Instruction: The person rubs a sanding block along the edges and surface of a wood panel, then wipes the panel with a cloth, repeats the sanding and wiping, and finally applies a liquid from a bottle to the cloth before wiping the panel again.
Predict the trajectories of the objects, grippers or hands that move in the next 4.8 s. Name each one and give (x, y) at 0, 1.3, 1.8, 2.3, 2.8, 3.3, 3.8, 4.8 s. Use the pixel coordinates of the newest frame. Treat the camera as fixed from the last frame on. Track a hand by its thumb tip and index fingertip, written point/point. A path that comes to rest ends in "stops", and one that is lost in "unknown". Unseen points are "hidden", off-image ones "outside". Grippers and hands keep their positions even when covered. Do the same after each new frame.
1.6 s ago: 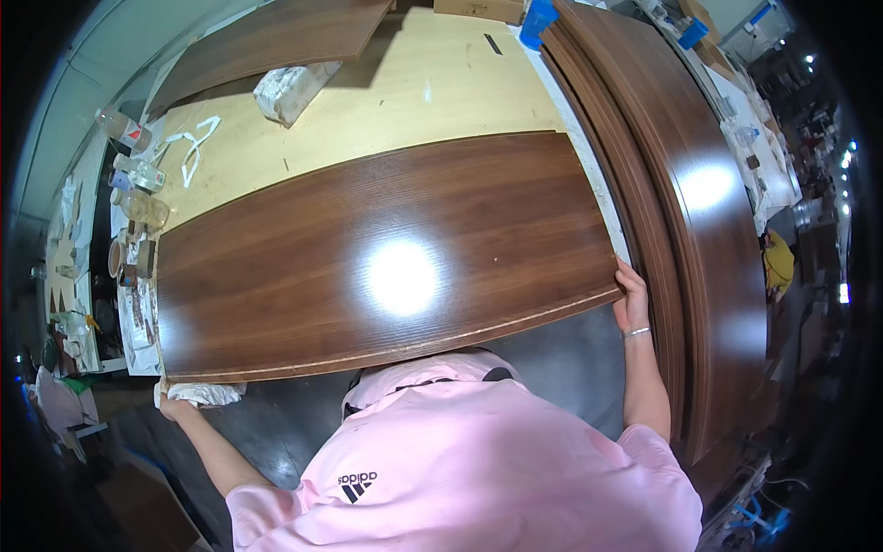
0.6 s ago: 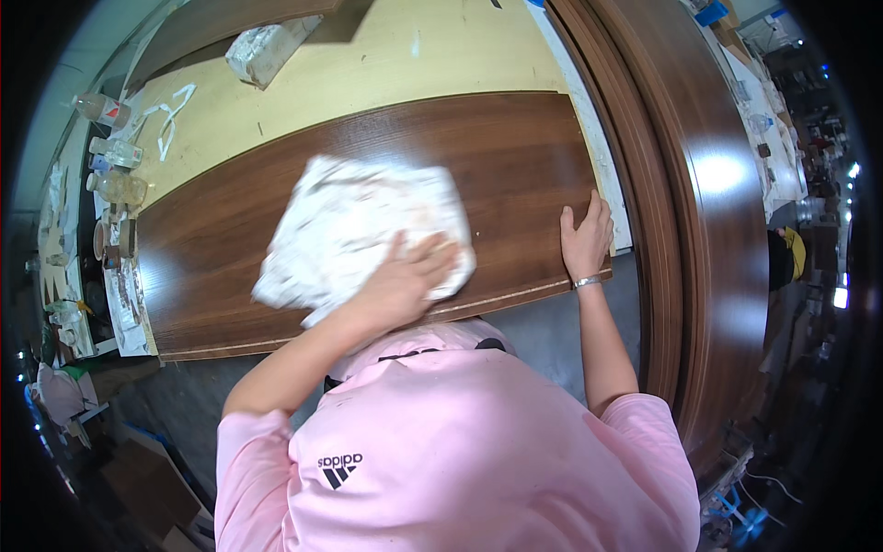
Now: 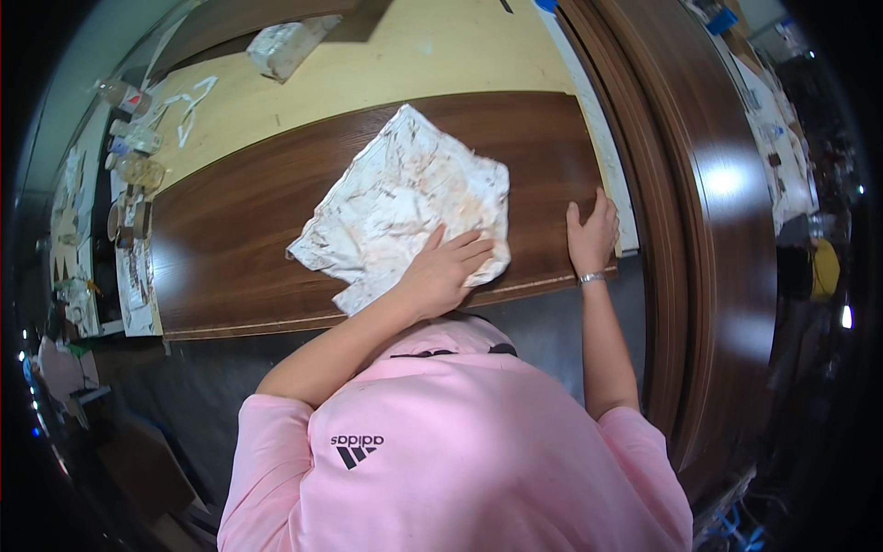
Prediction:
stained white cloth: (407, 207) (345, 196) (336, 207) (334, 212) (325, 211) (172, 256) (218, 277) (230, 276)
gray-brown sanding block: (142, 221) (145, 212) (143, 264) (143, 277) (160, 363) (160, 299) (143, 201) (391, 97)
left hand: (468, 286)/(488, 255) (162, 216)/(152, 205) (170, 279)/(162, 249) (167, 292)/(162, 262) (187, 383)/(177, 359) (190, 319)/(176, 281) (250, 310)/(252, 282) (242, 305)/(240, 269)
right hand: (573, 207)/(601, 191) (347, 231)/(346, 214) (331, 244)/(340, 215) (330, 246)/(339, 218) (319, 244)/(327, 218) (201, 314)/(175, 271) (158, 205)/(163, 175) (391, 118)/(412, 93)

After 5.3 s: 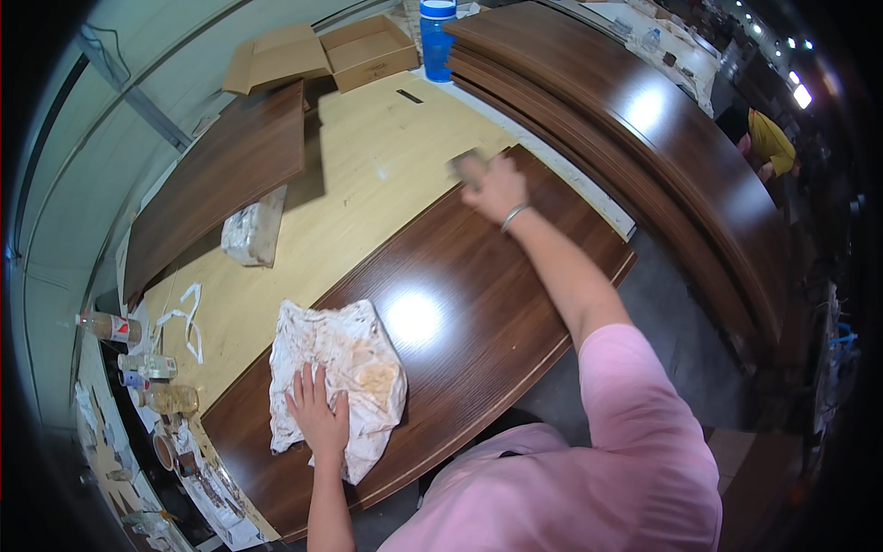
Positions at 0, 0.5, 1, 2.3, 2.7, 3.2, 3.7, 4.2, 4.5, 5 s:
stained white cloth: (339, 378) (334, 379) (328, 377) (273, 437) (243, 453) (237, 456) (253, 422) (268, 413) (262, 417) (238, 458)
gray-brown sanding block: (469, 167) (520, 136) (664, 257) (602, 224) (604, 227) (547, 319) (442, 430) (281, 539) (328, 518) (199, 482)
left hand: (342, 398)/(320, 370) (334, 399)/(314, 371) (327, 392)/(310, 367) (274, 451)/(251, 447) (241, 460)/(227, 465) (237, 461)/(225, 467) (249, 432)/(231, 416) (255, 415)/(239, 397) (254, 420)/(237, 401) (215, 471)/(204, 441)
right hand: (469, 190)/(475, 168) (504, 155)/(520, 136) (646, 272)/(663, 258) (602, 236)/(610, 221) (607, 236)/(618, 221) (547, 338)/(567, 303) (460, 426)/(481, 395) (304, 547)/(280, 531) (385, 504)/(370, 488) (279, 498)/(252, 464)

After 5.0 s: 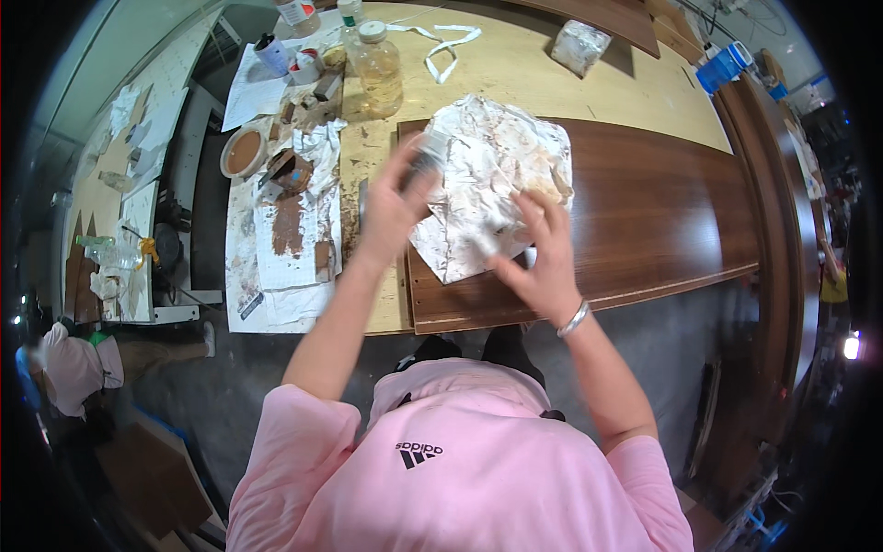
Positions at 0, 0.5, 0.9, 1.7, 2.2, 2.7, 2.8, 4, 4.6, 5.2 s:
stained white cloth: (488, 179) (578, 164) (604, 184) (603, 180) (605, 183) (603, 178) (603, 182) (517, 229) (434, 199) (410, 329)
gray-brown sanding block: (424, 163) (351, 133) stops
small folded sandpaper piece: (323, 259) (323, 259) (318, 241) (392, 173) (385, 139) (381, 178) (393, 193) (621, 260) (606, 256) (396, 118)
left hand: (442, 171)/(421, 137) (312, 242)/(301, 236) (327, 251)/(315, 245) (394, 184)/(389, 178) (386, 147)/(382, 134) (384, 189)/(381, 163) (393, 205)/(393, 179) (546, 265)/(549, 210) (433, 214)/(421, 181) (391, 353)/(376, 320)
right hand: (488, 262)/(517, 196) (612, 169)/(615, 161) (603, 210)/(618, 199) (601, 210)/(616, 200) (601, 214)/(616, 202) (601, 208)/(615, 198) (602, 207)/(615, 199) (631, 256)/(623, 251) (610, 245)/(605, 241) (400, 128)/(407, 122)

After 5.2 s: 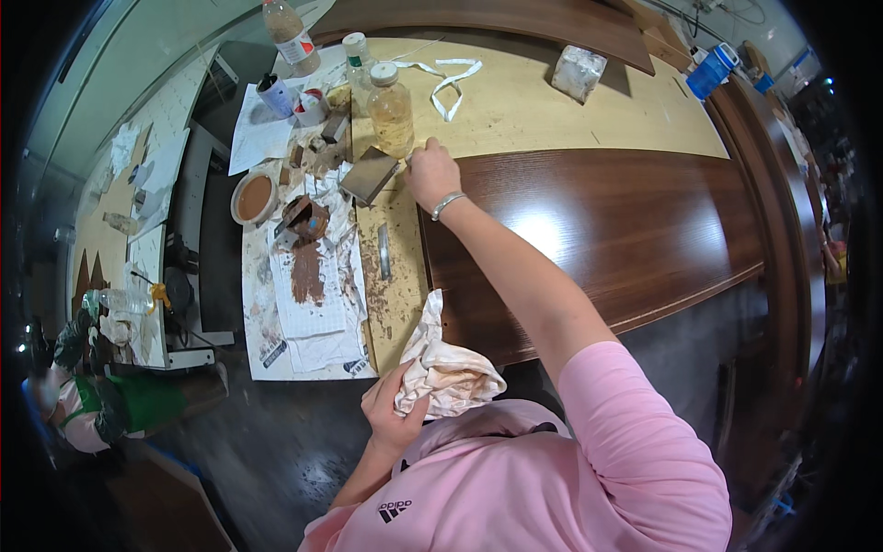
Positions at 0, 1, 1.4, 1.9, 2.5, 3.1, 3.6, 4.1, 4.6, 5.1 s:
stained white cloth: (444, 370) (550, 215) (591, 206) (584, 207) (576, 204) (572, 201) (568, 194) (572, 193) (584, 196) (503, 198)
small folded sandpaper piece: (410, 160) (613, 144) (703, 155) (720, 158) (721, 164) (750, 266) (746, 277) (734, 282) (688, 305) (573, 344)
left hand: (424, 394)/(408, 363) (569, 230)/(554, 191) (600, 223)/(593, 189) (591, 226)/(584, 191) (582, 219)/(576, 187) (575, 212)/(573, 181) (573, 204)/(567, 179) (575, 202)/(573, 177) (586, 202)/(587, 176) (517, 204)/(512, 174)
right hand: (413, 170)/(420, 163) (611, 150)/(612, 152) (704, 157)/(703, 158) (719, 158)/(720, 158) (723, 167)/(721, 162) (753, 271)/(752, 262) (747, 286)/(749, 275) (731, 287)/(738, 277) (683, 314)/(692, 300) (573, 355)/(581, 337)

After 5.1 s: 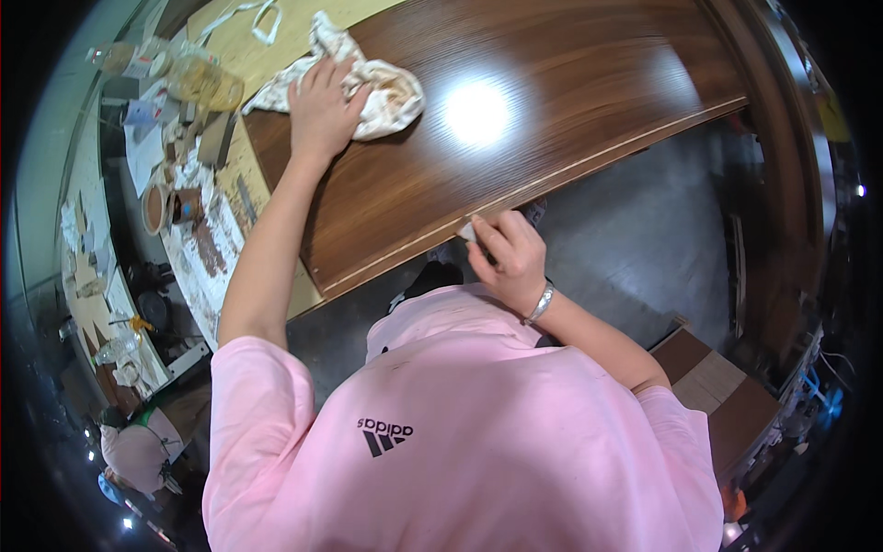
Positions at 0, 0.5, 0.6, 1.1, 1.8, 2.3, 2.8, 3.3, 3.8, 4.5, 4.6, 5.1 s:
stained white cloth: (348, 88) (360, 86) (358, 86) (354, 86) (444, 192) (664, 97) (560, 140) (554, 158) (573, 134) (463, 172) (543, 147) (539, 148)
small folded sandpaper piece: (469, 230) (320, 307) (324, 308) (431, 255) (620, 325) (668, 306) (725, 145) (673, 74) (641, 69) (645, 75) (642, 75) (649, 73)
left hand: (366, 88)/(350, 59) (377, 81)/(357, 53) (374, 82)/(354, 53) (375, 83)/(354, 54) (441, 244)/(474, 206) (681, 142)/(688, 117) (559, 195)/(593, 154) (569, 187)/(569, 158) (588, 171)/(593, 157) (490, 201)/(498, 180) (570, 180)/(585, 158) (550, 187)/(555, 162)
right hand: (476, 244)/(477, 221) (339, 321)/(328, 308) (341, 324)/(330, 310) (447, 269)/(439, 248) (618, 323)/(623, 327) (667, 302)/(669, 308) (722, 144)/(727, 139) (674, 74)/(673, 70) (641, 70)/(641, 68) (644, 77)/(645, 71) (642, 75)/(643, 70) (648, 72)/(648, 70)

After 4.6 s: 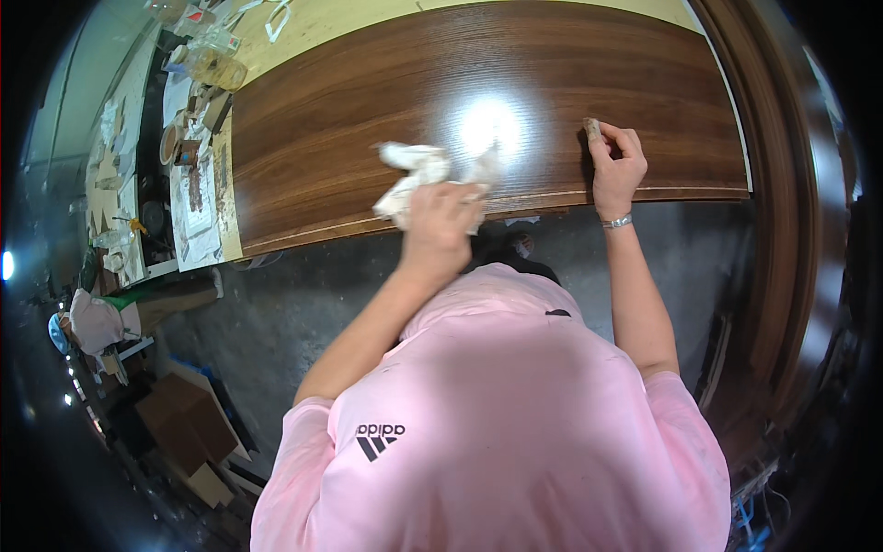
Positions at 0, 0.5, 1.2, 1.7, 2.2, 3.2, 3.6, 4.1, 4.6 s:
stained white cloth: (433, 182) (427, 182) (258, 230) (329, 216) (267, 220) (313, 317) (314, 330) (268, 225) (233, 230)
small folded sandpaper piece: (592, 131) (602, 132) (606, 132) (607, 132) (610, 132) (272, 233) (275, 234) (389, 210) (462, 189)
left hand: (454, 220)/(475, 203) (428, 221)/(438, 199) (286, 250)/(279, 230) (361, 249)/(361, 226) (310, 231)/(287, 214) (323, 329)/(309, 316) (318, 338)/(308, 328) (310, 249)/(296, 227) (265, 247)/(259, 234)
right hand: (590, 132)/(596, 126) (599, 130)/(603, 128) (604, 130)/(607, 125) (605, 130)/(607, 126) (612, 133)/(613, 127) (280, 238)/(271, 227) (281, 239)/(275, 231) (396, 214)/(389, 197) (473, 182)/(455, 174)

